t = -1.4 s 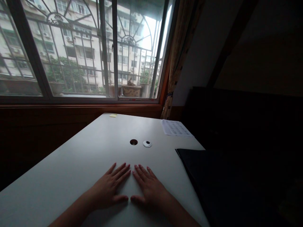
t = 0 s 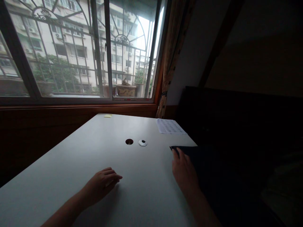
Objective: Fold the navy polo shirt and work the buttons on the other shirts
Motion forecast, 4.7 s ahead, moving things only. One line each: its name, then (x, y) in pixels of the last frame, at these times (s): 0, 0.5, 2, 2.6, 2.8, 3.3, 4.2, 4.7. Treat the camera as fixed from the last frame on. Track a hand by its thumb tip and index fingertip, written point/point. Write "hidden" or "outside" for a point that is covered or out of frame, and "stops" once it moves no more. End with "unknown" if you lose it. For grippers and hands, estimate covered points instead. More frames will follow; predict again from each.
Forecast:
navy polo shirt: (222, 185) (223, 185) (142, 165) (148, 169) (149, 168) (135, 182) (130, 176) (130, 179)
left hand: (117, 180)/(123, 180) (118, 182)/(124, 183) (104, 182)/(113, 154) (123, 185)/(136, 185) (119, 179)/(125, 178) unknown
right hand: (177, 161)/(173, 151) (188, 165)/(187, 170) (166, 115)/(163, 114) (168, 158)/(170, 148) (169, 159)/(168, 149) (174, 157)/(174, 149) (152, 189)/(150, 186) (151, 200)/(154, 203)

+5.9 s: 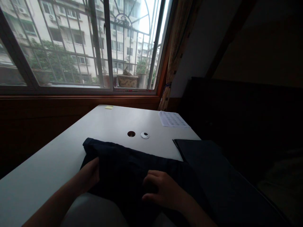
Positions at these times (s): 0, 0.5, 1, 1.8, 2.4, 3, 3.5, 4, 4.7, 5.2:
navy polo shirt: (132, 177) (131, 177) (131, 174) (133, 174) (142, 179) (126, 183) (129, 183) (129, 184) (126, 189) (126, 186)
left hand: (108, 159)/(111, 158) (110, 173)/(116, 159) unknown
right hand: (143, 202)/(145, 188) (147, 187)/(141, 185) (150, 166)/(149, 172) (152, 162)/(148, 163) (186, 149)/(180, 149) (165, 156)/(164, 151) (154, 170)/(150, 164) (156, 172)/(156, 175) (132, 158)/(130, 156) (134, 156)/(133, 155)

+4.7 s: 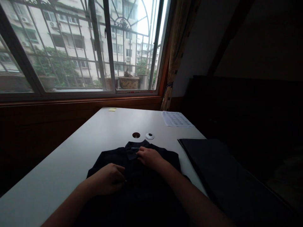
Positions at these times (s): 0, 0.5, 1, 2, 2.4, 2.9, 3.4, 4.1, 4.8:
navy polo shirt: (135, 189) (135, 186) (139, 178) (139, 170) (138, 171) stops
left hand: (124, 186)/(121, 192) (135, 158)/(136, 159) (140, 154)/(139, 155) (136, 151)/(136, 152) (138, 153)/(137, 154) (139, 154)/(138, 155) (139, 154)/(138, 155) (137, 151)/(135, 152) (140, 155)/(138, 152)
right hand: (139, 159)/(137, 157) (141, 157)/(140, 156) (142, 152)/(140, 153) (142, 154)/(140, 151) (142, 153)/(140, 152) (140, 156)/(141, 155) (141, 156)/(143, 157) (143, 153)/(143, 147) (145, 149)/(143, 147)

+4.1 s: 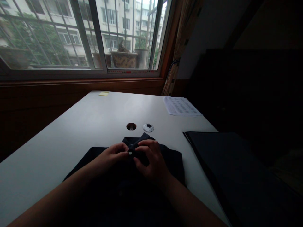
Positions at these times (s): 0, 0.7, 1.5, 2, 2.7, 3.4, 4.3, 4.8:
left hand: (129, 153)/(128, 154) (133, 160)/(131, 155) (134, 164)/(133, 162) (127, 158)/(131, 154) (128, 159)/(131, 154) (133, 155)/(133, 152) (131, 156)/(134, 156) (130, 154)/(133, 152)
right hand: (137, 158)/(137, 150) (142, 151)/(138, 148) (143, 152)/(138, 147) (131, 165)/(133, 155) (134, 162)/(134, 155) (134, 163)/(134, 160) (144, 153)/(146, 138) (157, 149)/(153, 147)

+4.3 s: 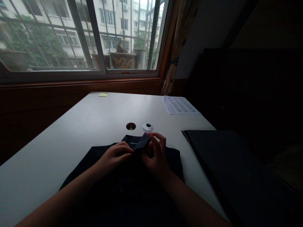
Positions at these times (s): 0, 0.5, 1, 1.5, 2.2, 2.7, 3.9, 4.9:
left hand: (131, 155)/(133, 155) (130, 153)/(133, 151) (130, 160)/(129, 162) (130, 168)/(127, 166) (126, 161)/(127, 159) (127, 159)/(127, 158) (130, 158)/(130, 158) (129, 161)/(126, 161)
right hand: (143, 151)/(145, 137) (156, 147)/(152, 145) (154, 145)/(150, 142) (152, 144)/(148, 139) (130, 169)/(130, 166) (131, 165)/(129, 155) (132, 163)/(133, 161) (132, 162)/(134, 162)

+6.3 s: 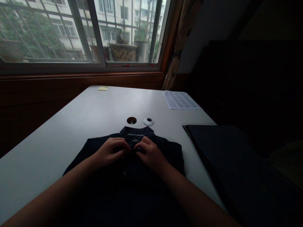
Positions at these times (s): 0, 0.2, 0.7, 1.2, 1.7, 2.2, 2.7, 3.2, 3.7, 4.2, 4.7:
left hand: (128, 151)/(130, 153) (125, 152)/(128, 152) (127, 157)/(134, 152) (127, 153)/(130, 154) (125, 150)/(126, 151) (124, 148)/(124, 150) (124, 148)/(123, 153) (124, 152)/(130, 149) (125, 150)/(128, 152) (126, 151)/(128, 153) (125, 148)/(125, 150)
right hand: (138, 153)/(134, 150) (139, 153)/(134, 149) (140, 153)/(136, 152) (139, 152)/(138, 151) (138, 151)/(137, 151) (136, 156)/(134, 155) (132, 154)/(133, 153) (134, 153)/(135, 155) (134, 154)/(136, 157) (133, 156)/(136, 160) (139, 149)/(144, 157)

